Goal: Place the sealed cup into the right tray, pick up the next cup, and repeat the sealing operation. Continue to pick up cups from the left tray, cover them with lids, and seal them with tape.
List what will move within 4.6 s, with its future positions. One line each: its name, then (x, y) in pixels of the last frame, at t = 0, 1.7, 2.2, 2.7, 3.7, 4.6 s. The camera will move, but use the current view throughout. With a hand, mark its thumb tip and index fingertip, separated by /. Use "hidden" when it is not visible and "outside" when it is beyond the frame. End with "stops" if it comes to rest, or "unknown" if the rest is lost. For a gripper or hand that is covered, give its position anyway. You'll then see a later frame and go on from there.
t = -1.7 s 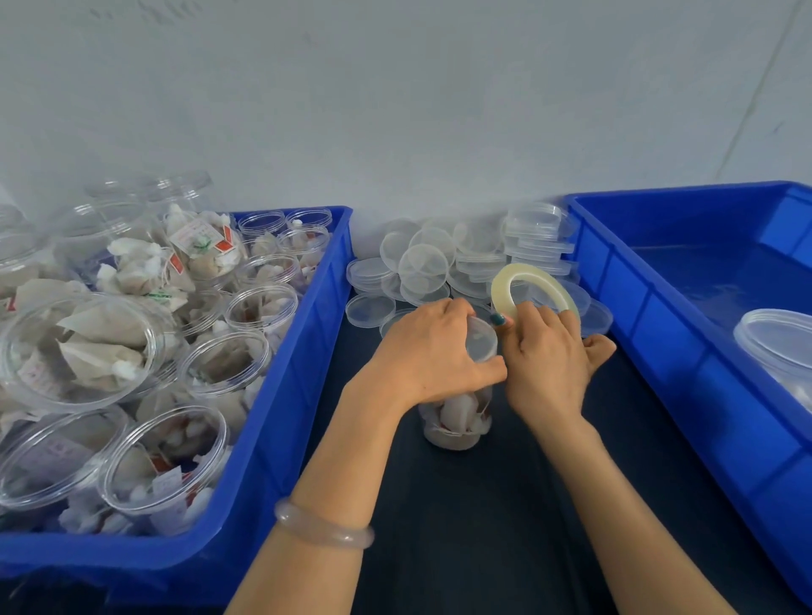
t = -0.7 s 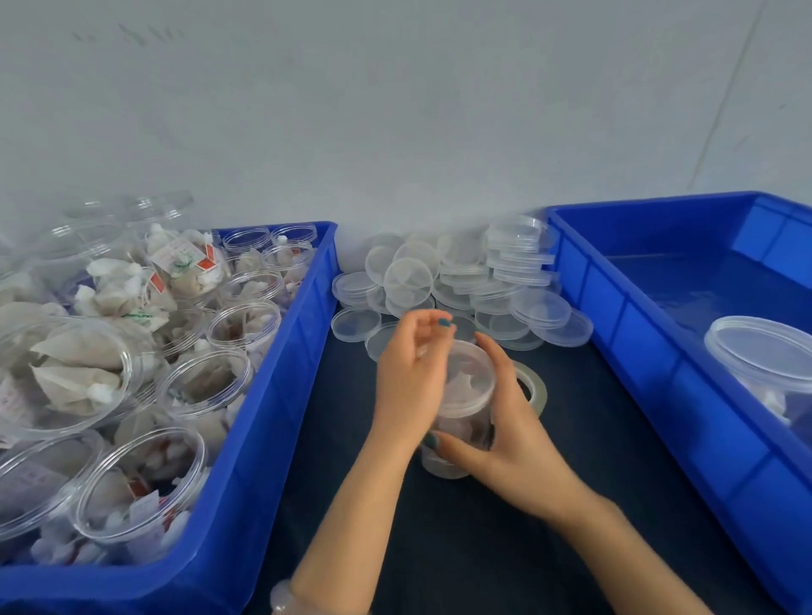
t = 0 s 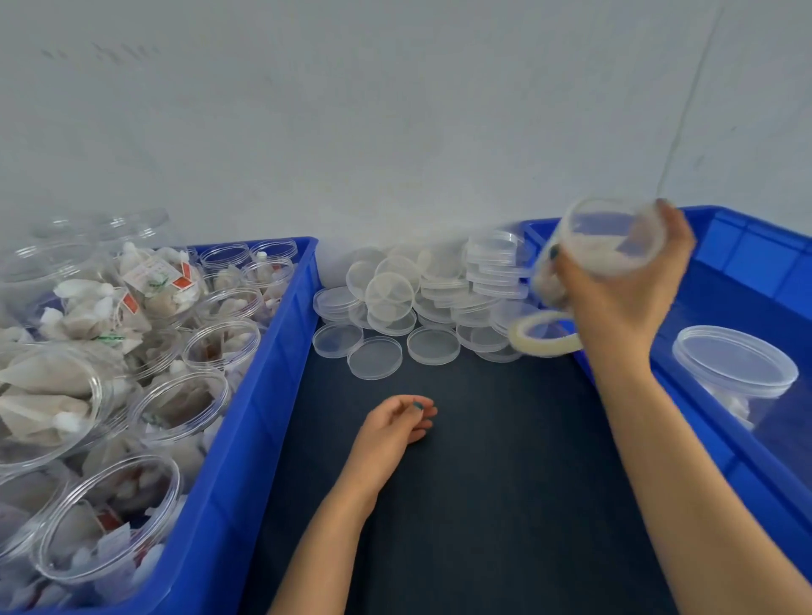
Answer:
clear plastic cup of sachets: (594, 254) (634, 307) stops
clear plastic cup of sachets: (38, 408) (16, 399) outside (248, 336) (432, 399) (430, 404)
roll of yellowish tape: (548, 334) (548, 406) stops
left hand: (414, 410)/(433, 407) (8, 420)/outside outside (211, 287)/(215, 252) (462, 401)/(414, 331) (464, 396)/(398, 323)
right hand: (563, 243)/(662, 207) (62, 457)/(65, 332) (62, 451)/(58, 308) (206, 405)/(310, 249) (514, 309)/(517, 292) (425, 327)/(402, 326)

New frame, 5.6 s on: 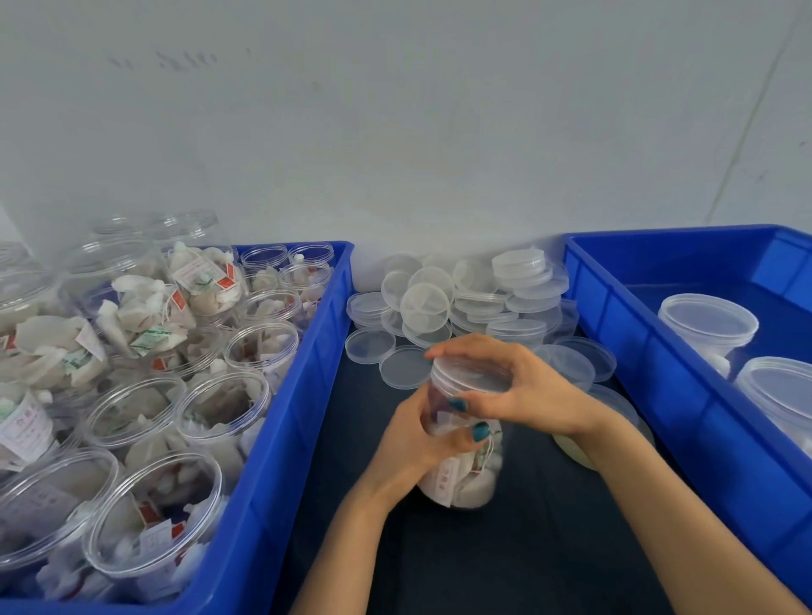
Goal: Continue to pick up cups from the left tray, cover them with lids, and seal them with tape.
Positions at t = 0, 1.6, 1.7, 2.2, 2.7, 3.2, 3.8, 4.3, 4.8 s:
clear plastic cup of sachets: (463, 437) (441, 444) (451, 436) (444, 465) (469, 441) (458, 405) (459, 404) (462, 391) (462, 391)
roll of yellowish tape: (599, 435) (599, 435) (599, 435) (599, 435) (599, 435) (591, 424) (559, 399) (541, 382) (539, 379)
translucent round plastic lid: (471, 373) (450, 362) (456, 360) (458, 378) (475, 380) (459, 368) stops
left hand: (490, 436)/(473, 386) (459, 419)/(484, 398) (471, 411)/(470, 379) (433, 365)/(460, 357) (504, 442)/(471, 376) (493, 422)/(441, 366) (500, 418)/(442, 361) (520, 412)/(513, 355) (533, 400)/(520, 390)
right hand: (455, 405)/(424, 357) (429, 371)/(394, 345) (424, 378)/(408, 348) (443, 388)/(405, 367) (452, 399)/(423, 363) (570, 454)/(597, 453) (592, 355)/(562, 383) (537, 394)/(518, 351) (522, 427)/(516, 378)

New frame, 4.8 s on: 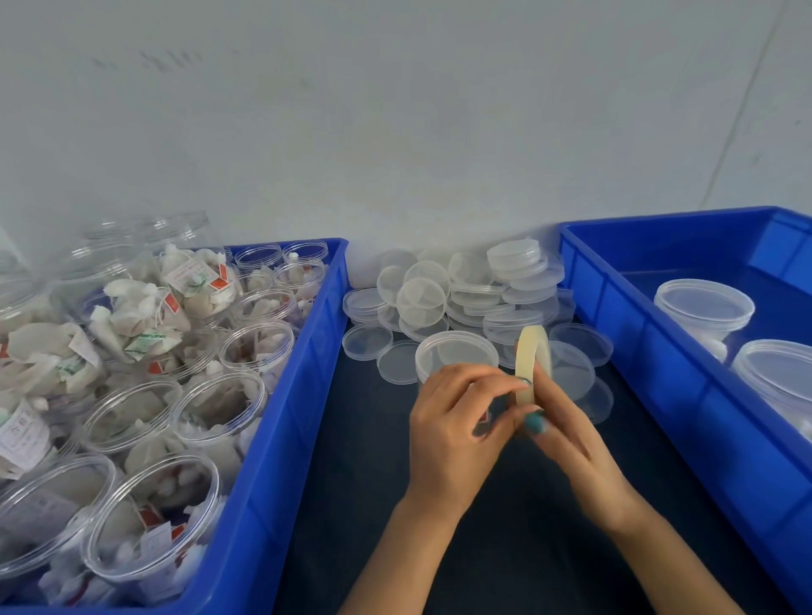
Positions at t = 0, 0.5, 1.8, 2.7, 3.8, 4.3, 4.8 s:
roll of yellowish tape: (533, 370) (540, 377) (526, 443) (535, 422) (548, 397) (562, 368) (562, 365)
left hand: (528, 392)/(515, 382) (481, 371)/(474, 380) (494, 430)/(474, 420) (479, 413)/(482, 415) (482, 413)/(474, 411) (477, 425)/(445, 422) (427, 401)/(390, 411)
right hand: (517, 419)/(510, 370) (508, 431)/(494, 387) (519, 431)/(525, 465) (511, 443)/(531, 451) (517, 425)/(534, 428) (527, 404)/(551, 415) (500, 382)/(557, 401)

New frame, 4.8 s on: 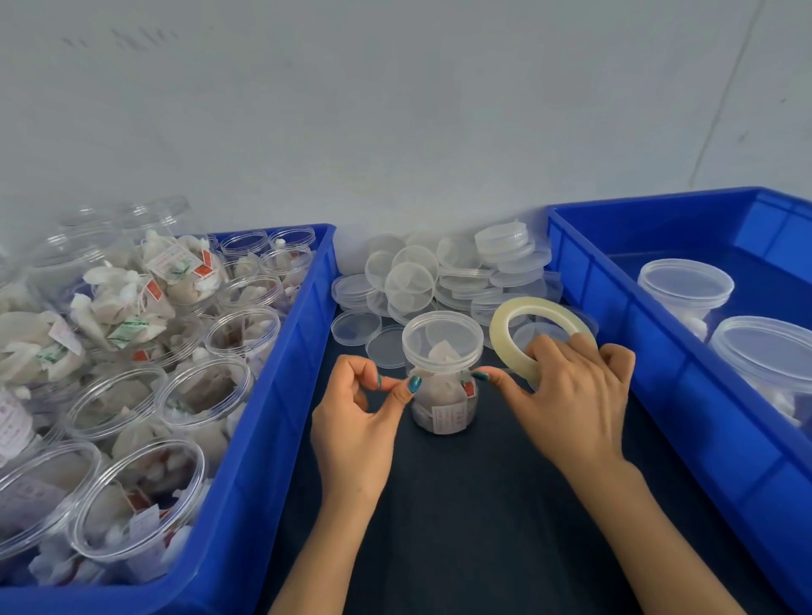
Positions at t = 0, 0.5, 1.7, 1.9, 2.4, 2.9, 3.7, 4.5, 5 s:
clear plastic cup of sachets: (443, 377) (443, 377) (457, 370) (460, 376) (463, 393) (460, 400) (459, 401) stops
roll of yellowish tape: (542, 342) (530, 332) (536, 339) (554, 322) (537, 340) (533, 333) (531, 335) (526, 338) (527, 340)
translucent round plastic lid: (443, 339) (443, 339) (452, 333) (459, 342) (465, 354) (463, 360) (462, 365) (457, 361) (455, 365)
left hand: (412, 383)/(375, 392) (408, 361)/(378, 372) (495, 369)/(442, 302) (488, 382)/(451, 306) (516, 391)/(471, 319) (483, 406)/(479, 328) (513, 420)/(492, 310) (501, 389)/(447, 321) (462, 405)/(472, 319)
right hand: (484, 362)/(540, 380) (482, 350)/(520, 356) (519, 360)/(519, 359) (526, 350)/(542, 356) (513, 365)/(517, 368) (504, 360)/(526, 374) (496, 370)/(514, 374) (507, 370)/(511, 375) (495, 365)/(524, 375)

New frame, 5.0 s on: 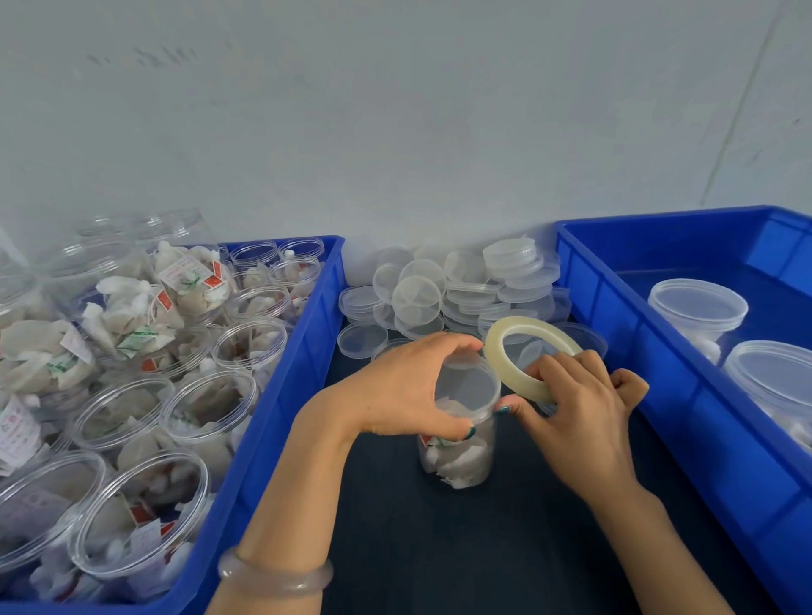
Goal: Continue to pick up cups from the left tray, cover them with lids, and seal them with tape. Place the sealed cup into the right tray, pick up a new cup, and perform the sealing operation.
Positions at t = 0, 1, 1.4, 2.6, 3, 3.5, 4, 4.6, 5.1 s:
clear plastic cup of sachets: (459, 425) (455, 429) (453, 433) (584, 332) (788, 282) (794, 300) (738, 344) (736, 355) (736, 355)
roll of yellowish tape: (535, 360) (521, 339) (504, 328) (490, 414) stops
translucent round plastic lid: (462, 384) (456, 379) (457, 381) (649, 286) outside outside (744, 325) (737, 334) (737, 334)
left hand: (468, 424)/(479, 337) (502, 394)/(481, 350) (504, 399)/(491, 372) (463, 394)/(477, 390) (471, 423)/(488, 418) (462, 423)/(482, 421) (458, 428)/(478, 425) (283, 404)/(285, 360) (95, 301)/(69, 237)
right hand: (502, 386)/(531, 395) (506, 355)/(510, 381) (497, 342)/(504, 370) (594, 338)/(633, 289) outside (755, 251)/outside (687, 326)/(805, 333) (333, 438)/(309, 377) (190, 457)/(164, 393)

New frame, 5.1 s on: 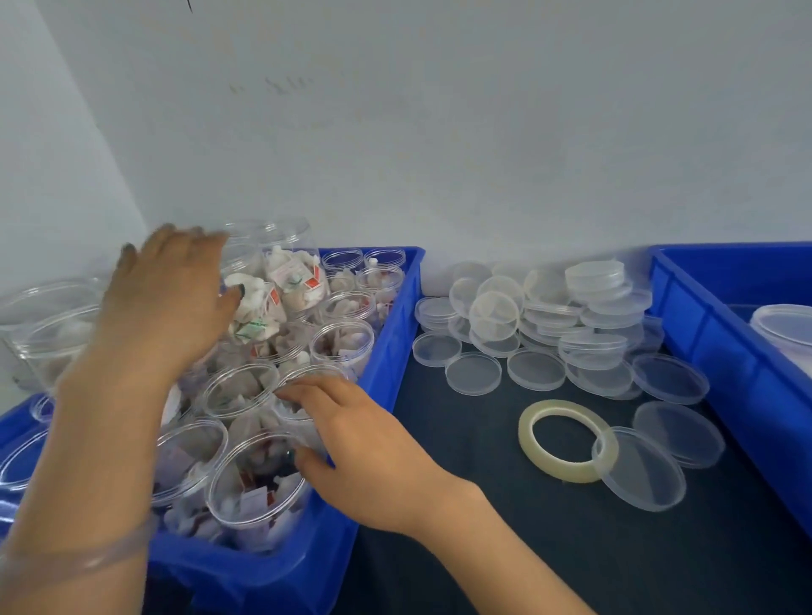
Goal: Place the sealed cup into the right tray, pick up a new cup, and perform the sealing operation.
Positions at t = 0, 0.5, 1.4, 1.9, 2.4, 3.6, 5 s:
clear plastic cup of sachets: (241, 298) (243, 296) (500, 419) (509, 428) (498, 425) (503, 429) (505, 452)
translucent round plastic lid: hidden hidden (596, 341) (596, 341) (602, 339) (503, 389) (513, 379)
left hand: (232, 293)/(218, 239) (245, 283)/(215, 267) (552, 419)/(521, 357) (551, 425)/(515, 364) (537, 410)/(494, 352) (538, 458)/(494, 379) (521, 419)/(528, 401)
right hand: (300, 436)/(282, 377) (315, 435)/(299, 375) (479, 470)/(504, 396) (569, 342)/(609, 311) (573, 344)/(623, 306) (484, 421)/(479, 359) (492, 396)/(468, 365)

